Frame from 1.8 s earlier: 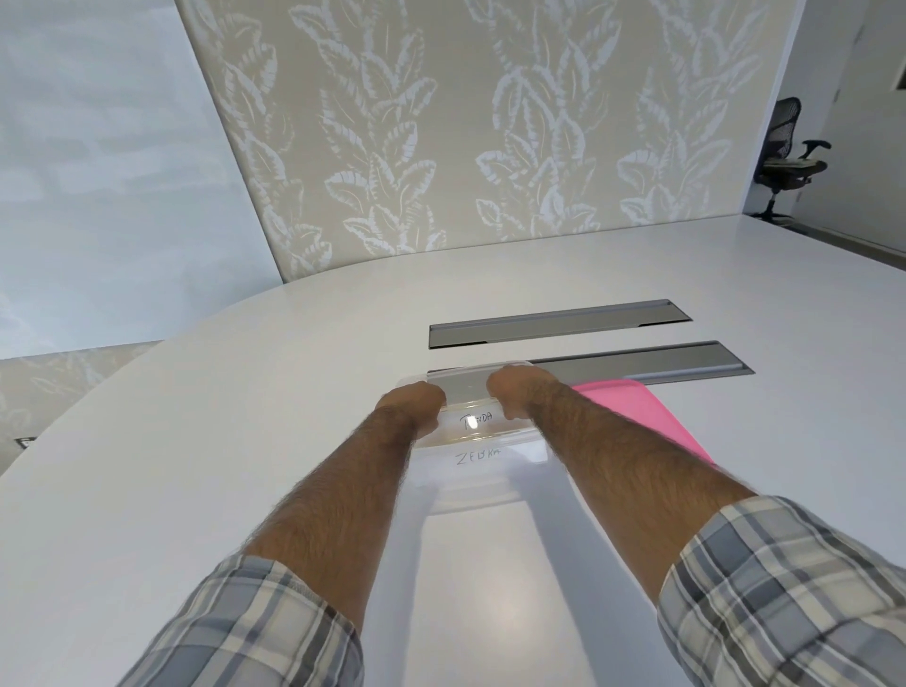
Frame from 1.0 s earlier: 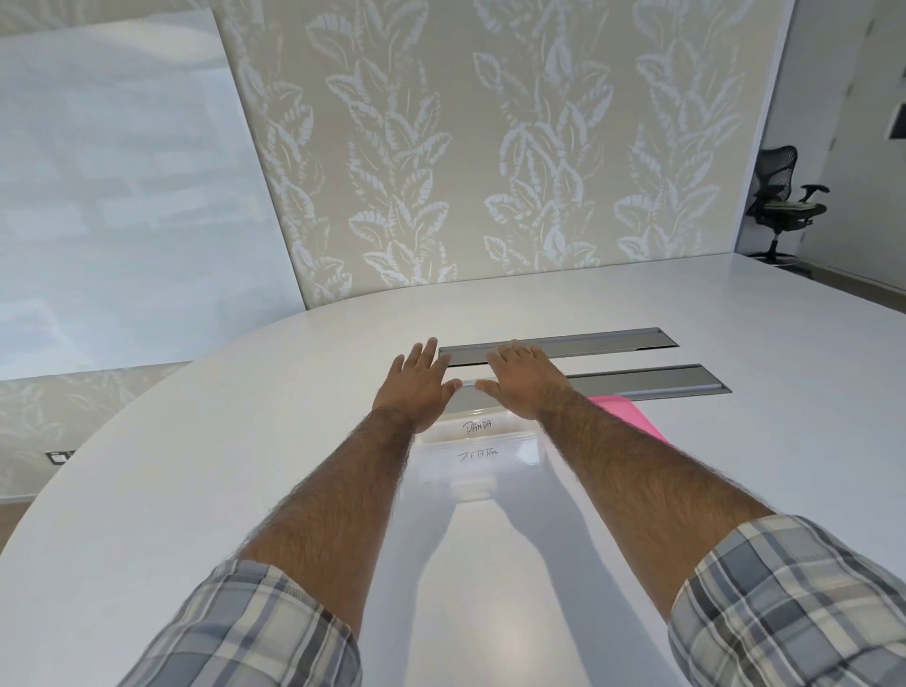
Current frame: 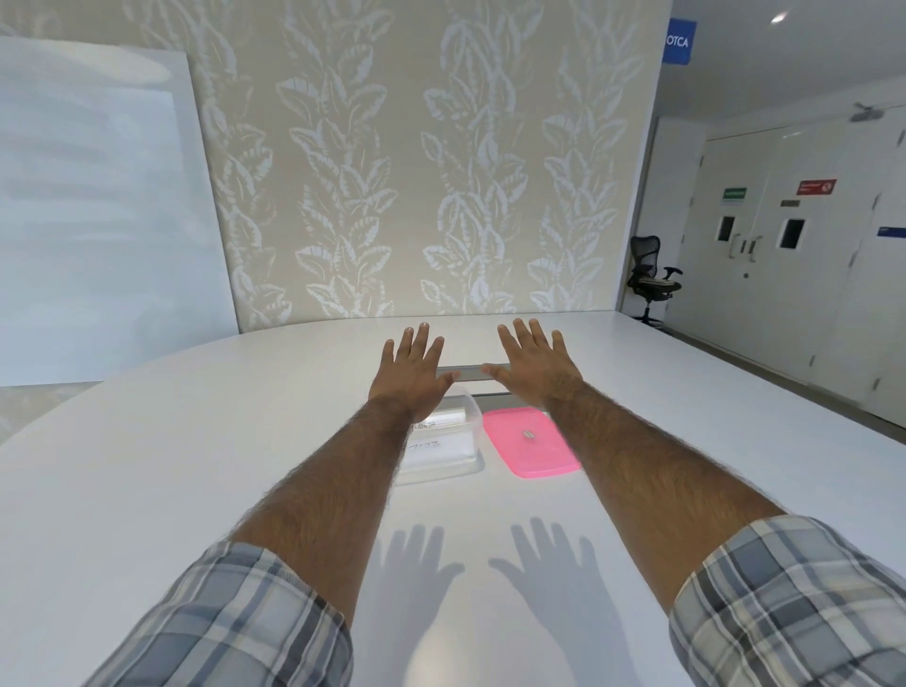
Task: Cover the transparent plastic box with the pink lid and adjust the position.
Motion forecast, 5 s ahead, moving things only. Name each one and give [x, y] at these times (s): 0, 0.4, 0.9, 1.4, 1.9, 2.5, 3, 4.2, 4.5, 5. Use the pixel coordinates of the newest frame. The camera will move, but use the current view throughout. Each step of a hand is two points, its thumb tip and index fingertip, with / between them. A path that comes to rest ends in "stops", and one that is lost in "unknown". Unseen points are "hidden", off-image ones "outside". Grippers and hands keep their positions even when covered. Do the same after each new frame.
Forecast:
pink plastic lid: [529, 441] [529, 441] [529, 441] [530, 443] [537, 440] [539, 388] [482, 344] [425, 362] [426, 379] [428, 393]
left hand: [451, 369]/[436, 335] [521, 375]/[504, 347] [545, 427]/[524, 419] [531, 443]/[512, 442] [526, 443]/[511, 430] [521, 405]/[507, 380] [449, 361]/[412, 369] [359, 372]/[347, 359] [366, 383]/[355, 375] [367, 393]/[371, 390]
right hand: [488, 362]/[505, 325] [541, 370]/[554, 336] [559, 412]/[567, 398] [556, 441]/[564, 438] [562, 428]/[568, 434] [574, 383]/[577, 380] [517, 349]/[518, 341] [471, 353]/[488, 357] [469, 370]/[487, 374] [472, 386]/[487, 385]

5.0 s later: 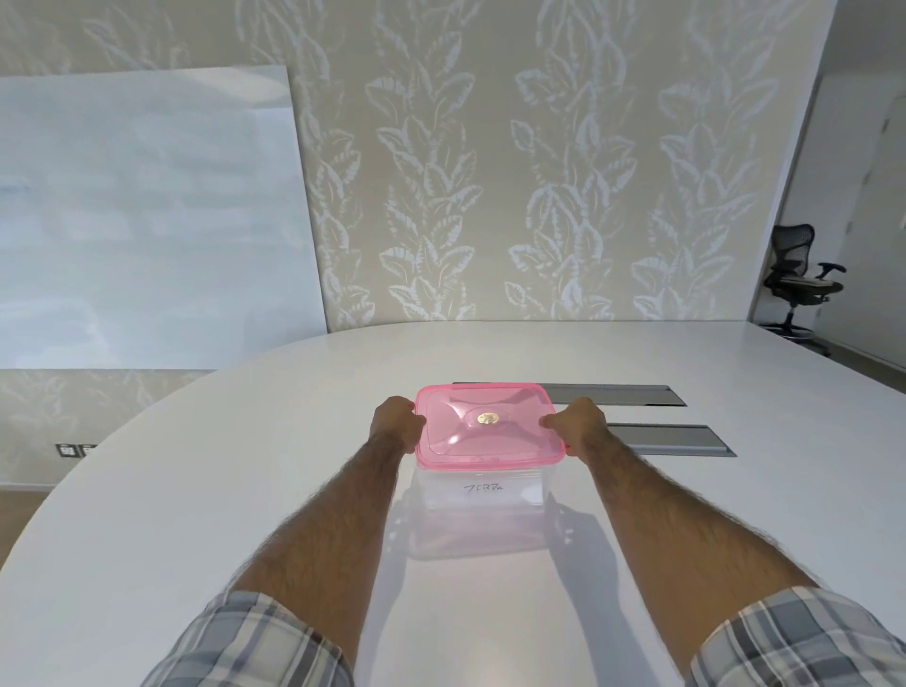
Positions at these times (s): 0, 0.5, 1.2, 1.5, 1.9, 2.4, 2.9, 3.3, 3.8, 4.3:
pink plastic lid: [488, 425] [482, 439] [484, 447] [485, 449] [485, 447] [484, 450] [485, 450] [485, 447] [485, 451] [485, 458]
transparent plastic box: [483, 480] [483, 480] [481, 484] [483, 487] [484, 486] [483, 490] [484, 493] [484, 490] [484, 494] [484, 502]
left hand: [415, 424]/[420, 420] [410, 437]/[411, 432] [417, 434]/[414, 445] [423, 422]/[420, 427] [423, 414]/[422, 423] [424, 408]/[420, 420] stops
right hand: [540, 426]/[560, 425] [535, 440]/[549, 439] [533, 421]/[551, 433] [532, 416]/[542, 428] [530, 413]/[538, 421] [521, 410]/[535, 420] [521, 407]/[532, 417] [520, 404]/[537, 414] [514, 402]/[528, 416] [516, 399]/[526, 415]

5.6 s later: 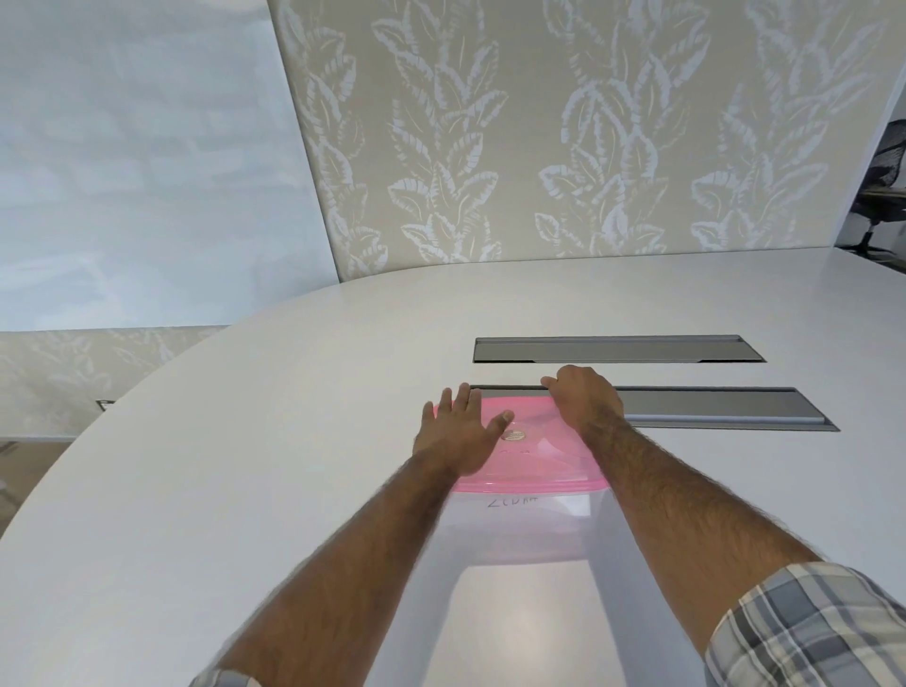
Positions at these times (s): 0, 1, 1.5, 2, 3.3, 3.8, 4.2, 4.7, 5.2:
pink plastic lid: [515, 443] [516, 442] [511, 442] [511, 442] [509, 444] [498, 442] stops
transparent plastic box: [515, 494] [518, 494] [511, 493] [510, 492] [509, 493] stops
left hand: [504, 415]/[473, 388] [462, 413]/[435, 420] [419, 421]/[420, 456] [422, 421]/[424, 463] [430, 445]/[438, 490] [401, 417]/[405, 457] [406, 428]/[399, 416] [423, 416]/[411, 424] [450, 407]/[461, 383]
right hand: [549, 374]/[564, 391] [586, 402]/[599, 428] [591, 407]/[599, 434] [596, 415]/[599, 435] [600, 426]/[599, 434] [589, 427]/[585, 433] [591, 421]/[589, 439] [591, 429]/[588, 434] [547, 403]/[557, 404]

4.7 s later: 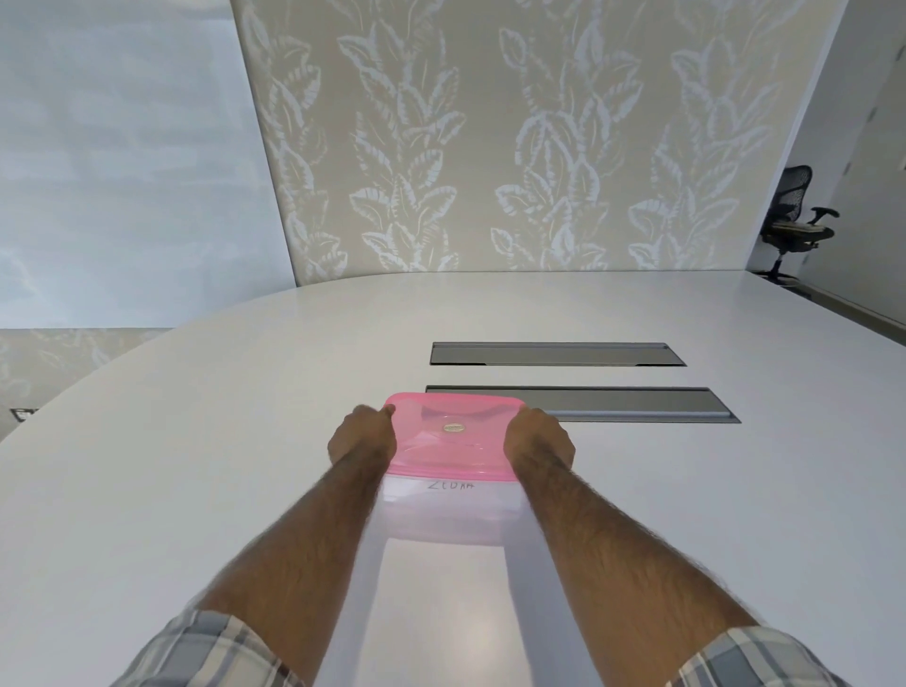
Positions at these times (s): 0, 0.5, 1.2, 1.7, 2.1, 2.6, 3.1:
left hand: [383, 410]/[371, 419] [408, 401]/[419, 380] [439, 405]/[425, 378] [433, 408]/[419, 381] [441, 418]/[418, 394] [439, 408]/[413, 385] [438, 410]/[412, 382]
right hand: [535, 420]/[534, 426] [497, 397]/[507, 400] [464, 399]/[487, 376] [456, 392]/[479, 380] [454, 418]/[488, 394] [463, 402]/[491, 394] [462, 402]/[493, 376]

